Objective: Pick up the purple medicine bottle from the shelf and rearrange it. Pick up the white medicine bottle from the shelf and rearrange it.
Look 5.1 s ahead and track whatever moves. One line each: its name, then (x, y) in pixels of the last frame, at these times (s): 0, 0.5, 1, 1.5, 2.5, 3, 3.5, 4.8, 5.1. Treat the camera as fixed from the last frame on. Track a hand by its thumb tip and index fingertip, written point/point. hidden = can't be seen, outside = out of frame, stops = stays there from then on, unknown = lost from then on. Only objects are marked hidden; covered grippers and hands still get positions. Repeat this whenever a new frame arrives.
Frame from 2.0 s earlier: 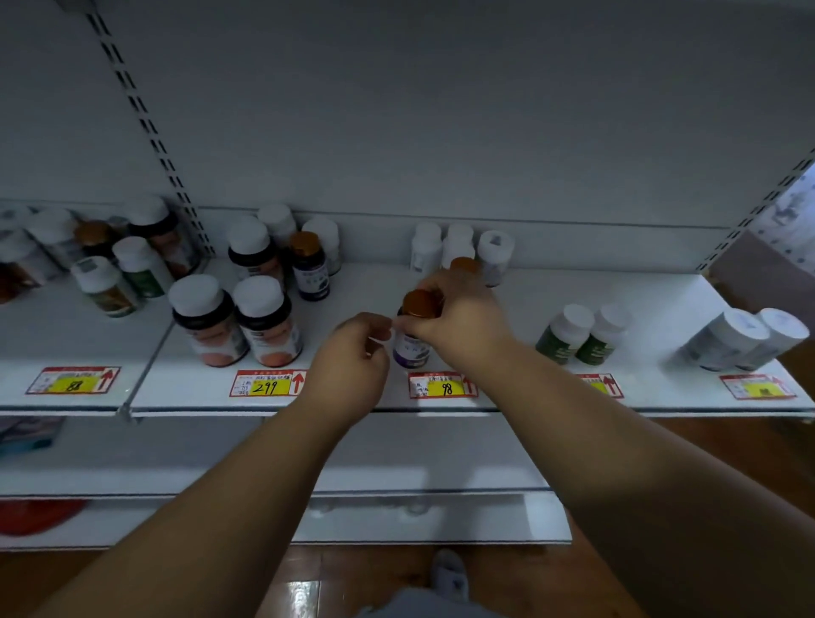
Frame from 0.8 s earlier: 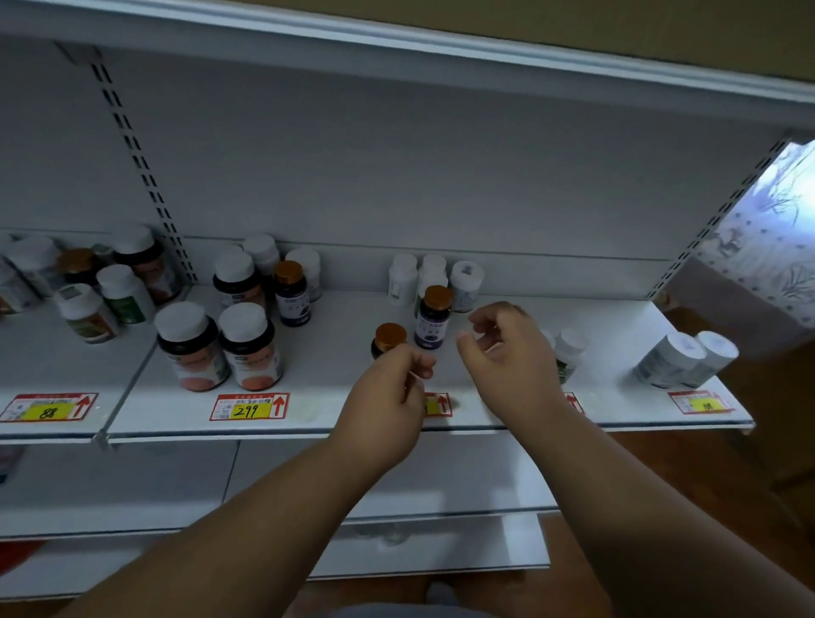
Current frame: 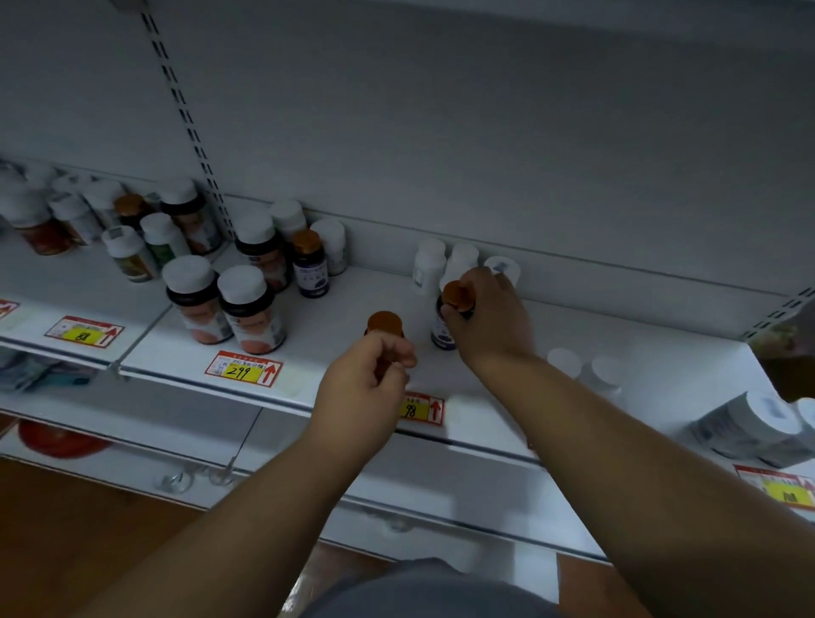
purple-label bottle with copper cap: (450, 316) (427, 351) (414, 358) (415, 356) (424, 361) stops
green-label white bottle: (456, 271) (456, 271) (456, 271) (456, 271) (433, 255) (500, 356) (664, 391) (616, 404) (616, 404)
left hand: (396, 366)/(416, 354) (385, 394)/(387, 370) (352, 395)/(361, 373) (366, 363)/(376, 342) (421, 237)/(414, 224) (460, 306)/(487, 329) (640, 378)/(635, 373) (579, 367)/(598, 354) (496, 295)/(509, 281)
right hand: (445, 305)/(460, 294) (436, 326)/(447, 306) (418, 347)/(426, 325) (433, 328)/(439, 314) (441, 222)/(457, 213) (523, 289)/(531, 304) (668, 361)/(689, 333) (617, 339)/(629, 301) (527, 287)/(537, 262)

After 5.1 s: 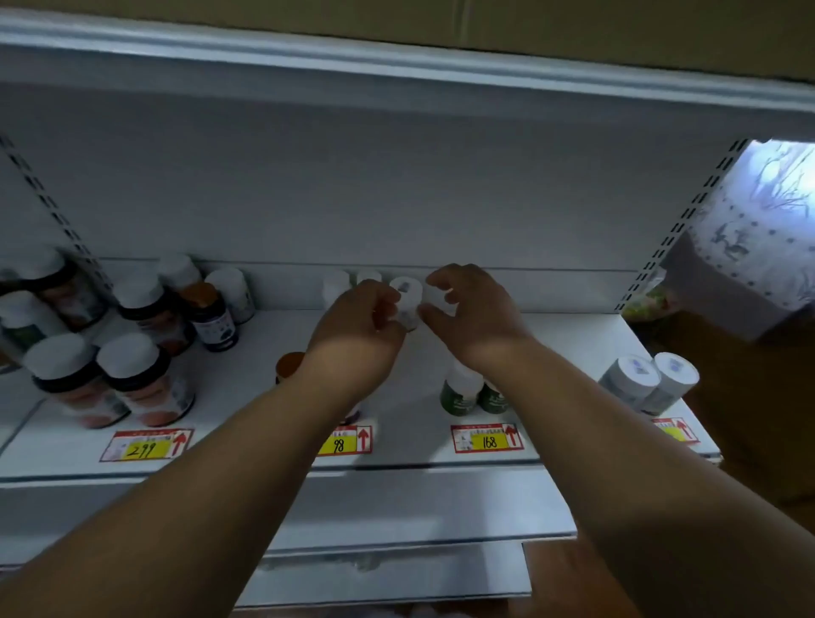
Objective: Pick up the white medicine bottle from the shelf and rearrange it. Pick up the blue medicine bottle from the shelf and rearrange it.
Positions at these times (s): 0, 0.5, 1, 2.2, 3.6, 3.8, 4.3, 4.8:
wide white medicine bottle: (405, 301) (396, 305) (420, 286) (685, 361) (676, 384) stops
blue-label white bottle: (369, 278) (369, 278) (369, 278) (369, 278) (369, 278) (369, 278) (369, 278) (367, 297)
left hand: (391, 317)/(400, 301) (375, 290)/(376, 274) (344, 257)/(369, 279) (670, 348)/(666, 353) (725, 354)/(715, 339) (714, 358)/(703, 338) (455, 370)/(443, 341) (346, 323)/(342, 300)
right hand: (420, 303)/(426, 279) (398, 311)/(398, 283) (405, 250)/(399, 253) (726, 353)/(731, 324) (713, 370)/(708, 330) (716, 351)/(713, 312) (474, 336)/(472, 306) (377, 304)/(370, 276)

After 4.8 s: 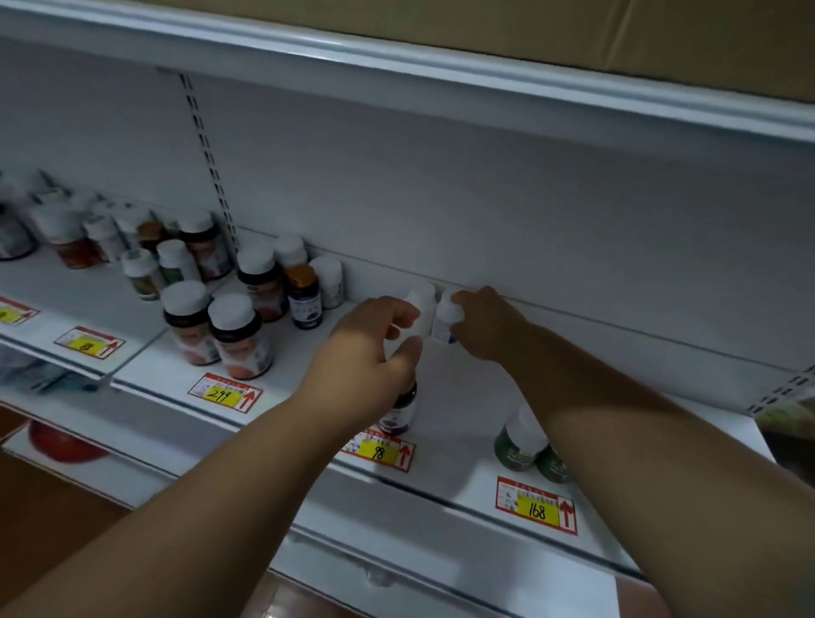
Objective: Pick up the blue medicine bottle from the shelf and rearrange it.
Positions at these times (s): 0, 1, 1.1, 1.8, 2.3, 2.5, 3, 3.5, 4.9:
blue-label white bottle: (447, 316) (282, 360) (244, 382) outside outside outside outside outside outside
left hand: (415, 337)/(417, 314) (251, 380)/(285, 365) (187, 406)/(241, 390) outside outside outside outside outside outside
right hand: (454, 326)/(455, 296) (256, 286)/(317, 320) (215, 302)/(275, 337) outside outside outside outside outside outside

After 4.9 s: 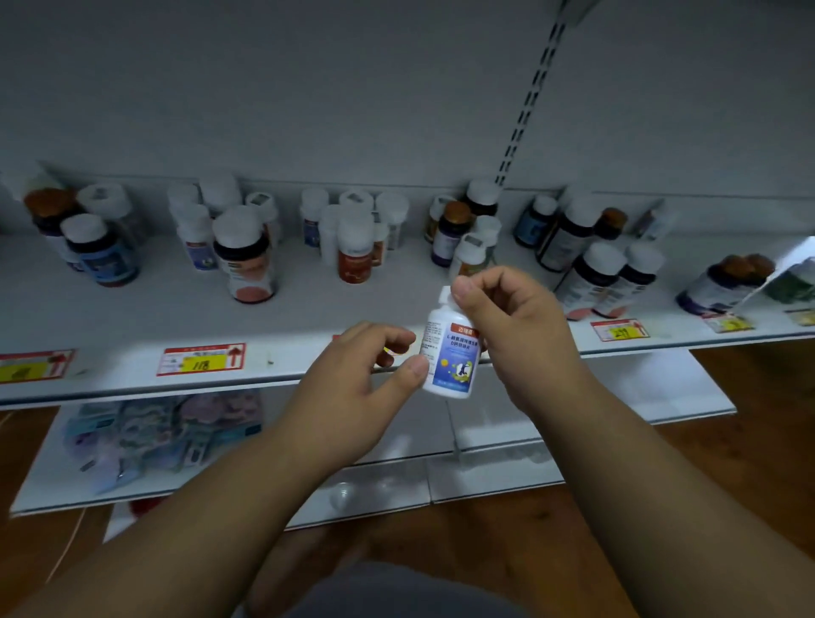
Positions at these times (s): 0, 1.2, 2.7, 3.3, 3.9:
blue-label white bottle: (451, 345) (494, 383) (161, 309) stops
left hand: (419, 357)/(419, 339) (467, 404)/(453, 382) (114, 329)/(133, 308) (105, 338)/(126, 316) (241, 419)/(255, 394)
right hand: (453, 281)/(460, 301) (499, 323)/(503, 340) (132, 290)/(152, 270) (152, 283)/(168, 271) (297, 361)/(298, 355)

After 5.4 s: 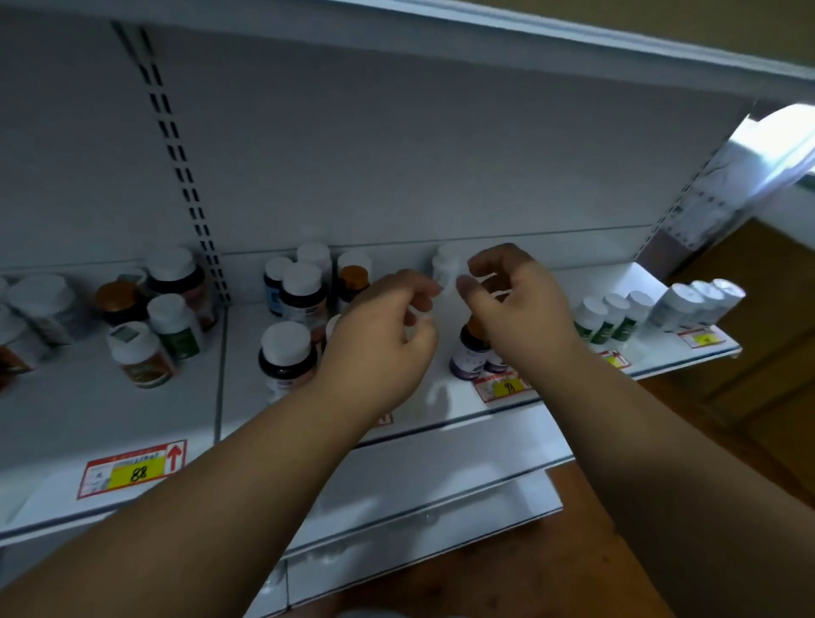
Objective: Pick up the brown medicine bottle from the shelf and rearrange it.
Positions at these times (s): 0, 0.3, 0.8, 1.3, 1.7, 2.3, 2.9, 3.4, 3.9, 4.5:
blue-label white bottle: (446, 266) (446, 266) (443, 276) (454, 285) (21, 588) outside outside outside outside outside
left hand: (425, 317)/(439, 292) (443, 279)/(451, 267) (467, 277)/(463, 257) (462, 291)/(415, 283) outside outside outside outside outside outside
right hand: (461, 275)/(469, 267) (460, 249)/(464, 236) (440, 258)/(443, 249) (443, 247)/(454, 240) outside outside outside outside outside outside

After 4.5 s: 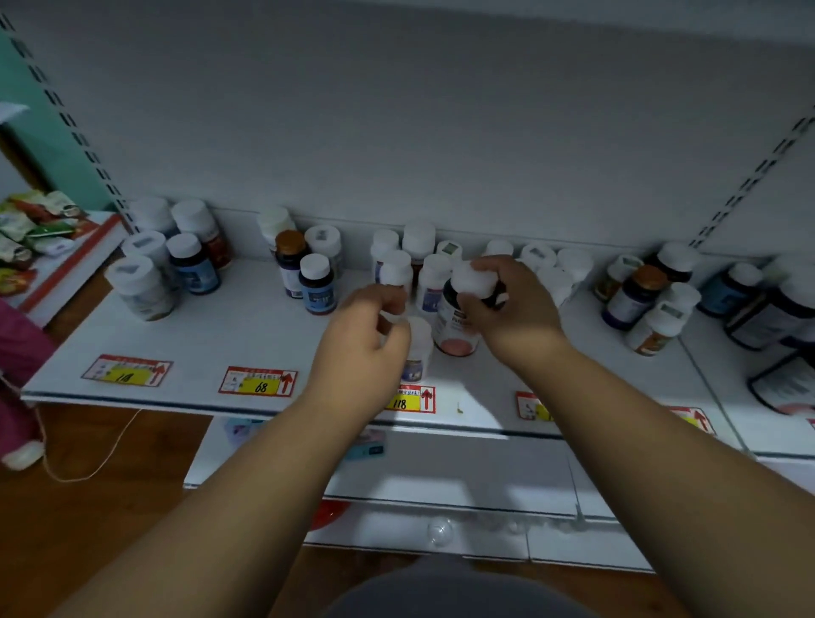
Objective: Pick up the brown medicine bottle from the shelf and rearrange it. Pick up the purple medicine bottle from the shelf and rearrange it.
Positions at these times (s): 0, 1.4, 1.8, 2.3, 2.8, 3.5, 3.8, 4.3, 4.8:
brown bottle with pink label and white cap: (463, 310) outside outside outside outside outside stops
left hand: (401, 318)/(405, 299) outside outside outside outside outside outside outside outside
right hand: (462, 294)/(471, 265) outside outside outside outside outside outside outside outside

